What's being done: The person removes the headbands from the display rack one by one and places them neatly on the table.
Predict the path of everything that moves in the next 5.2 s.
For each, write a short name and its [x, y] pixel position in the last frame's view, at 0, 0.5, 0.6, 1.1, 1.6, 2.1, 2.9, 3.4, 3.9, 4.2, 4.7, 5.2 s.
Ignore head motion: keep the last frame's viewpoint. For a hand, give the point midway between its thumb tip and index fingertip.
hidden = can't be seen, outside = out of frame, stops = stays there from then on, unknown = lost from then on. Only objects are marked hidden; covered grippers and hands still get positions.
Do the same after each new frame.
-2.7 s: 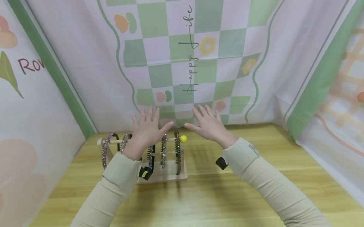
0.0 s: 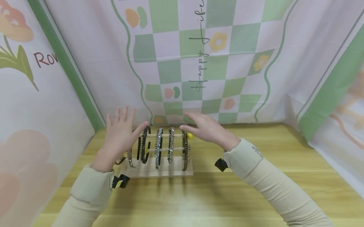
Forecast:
brown toothed headband: [185, 149] [185, 149] [185, 149] [185, 149] [185, 149] [186, 150] [184, 145] [190, 139] [197, 134] [205, 129] [221, 126] [225, 128]
left hand: [147, 113] [138, 116] [137, 117] [131, 121] [123, 125] [122, 127] stops
right hand: [190, 119] [187, 124] [187, 125] [187, 128] [186, 130] [185, 132] [189, 130] [193, 126] [202, 120] [211, 115] [228, 110] [233, 116]

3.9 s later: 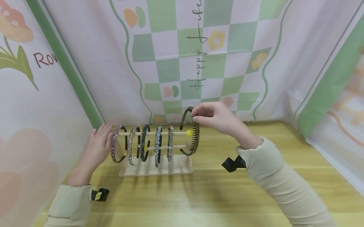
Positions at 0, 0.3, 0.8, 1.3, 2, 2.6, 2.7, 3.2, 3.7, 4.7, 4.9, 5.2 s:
brown toothed headband: [196, 131] [204, 127] [219, 123] [224, 126] [223, 132] [221, 137] [221, 138] [216, 145] [210, 148] [210, 151] stops
right hand: [200, 118] [209, 113] [226, 107] [231, 113] [232, 122] [230, 129] [230, 130] [229, 137] [225, 145] [225, 148] [226, 149] [226, 144]

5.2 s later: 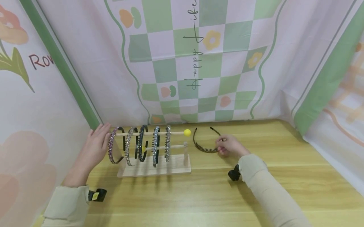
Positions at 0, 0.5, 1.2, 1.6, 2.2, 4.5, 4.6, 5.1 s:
silver rhinestone headband: [168, 143] [168, 143] [168, 143] [168, 143] [168, 143] [183, 136] [184, 135] [194, 129]
right hand: [224, 143] [219, 127] [203, 116] [193, 118] [182, 127] [186, 124] [187, 123] [198, 117]

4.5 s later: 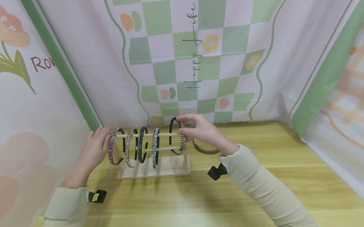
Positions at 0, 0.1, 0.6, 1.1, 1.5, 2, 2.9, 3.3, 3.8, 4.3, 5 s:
silver rhinestone headband: [182, 137] [184, 136] [193, 131] [203, 128] [214, 125] [231, 120] [246, 131] [246, 136] [243, 143] [241, 150] [240, 151]
right hand: [185, 125] [186, 124] [197, 118] [207, 115] [218, 112] [238, 107] [258, 119] [260, 126] [258, 140] [255, 151] [254, 148]

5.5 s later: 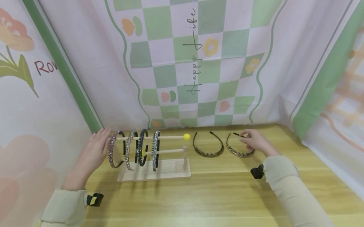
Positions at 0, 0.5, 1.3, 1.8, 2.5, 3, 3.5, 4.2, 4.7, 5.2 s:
pale blue rhinestone headband: [155, 150] [155, 150] [155, 150] [155, 150] [155, 150] [155, 150] [155, 150] [157, 149] [163, 144] [170, 136]
right hand: [247, 137] [231, 123] [204, 114] [189, 115] [173, 126] [164, 134] [160, 137] [161, 138] [166, 133] [173, 125]

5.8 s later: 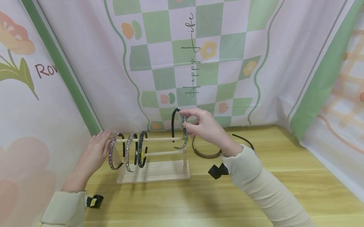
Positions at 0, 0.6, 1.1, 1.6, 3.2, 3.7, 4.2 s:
pale blue rhinestone headband: [184, 130] [201, 123] [224, 116] [246, 114] [273, 136] [273, 143] [268, 149]
right hand: [188, 119] [207, 113] [230, 103] [256, 101] [288, 127] [289, 135] [283, 151]

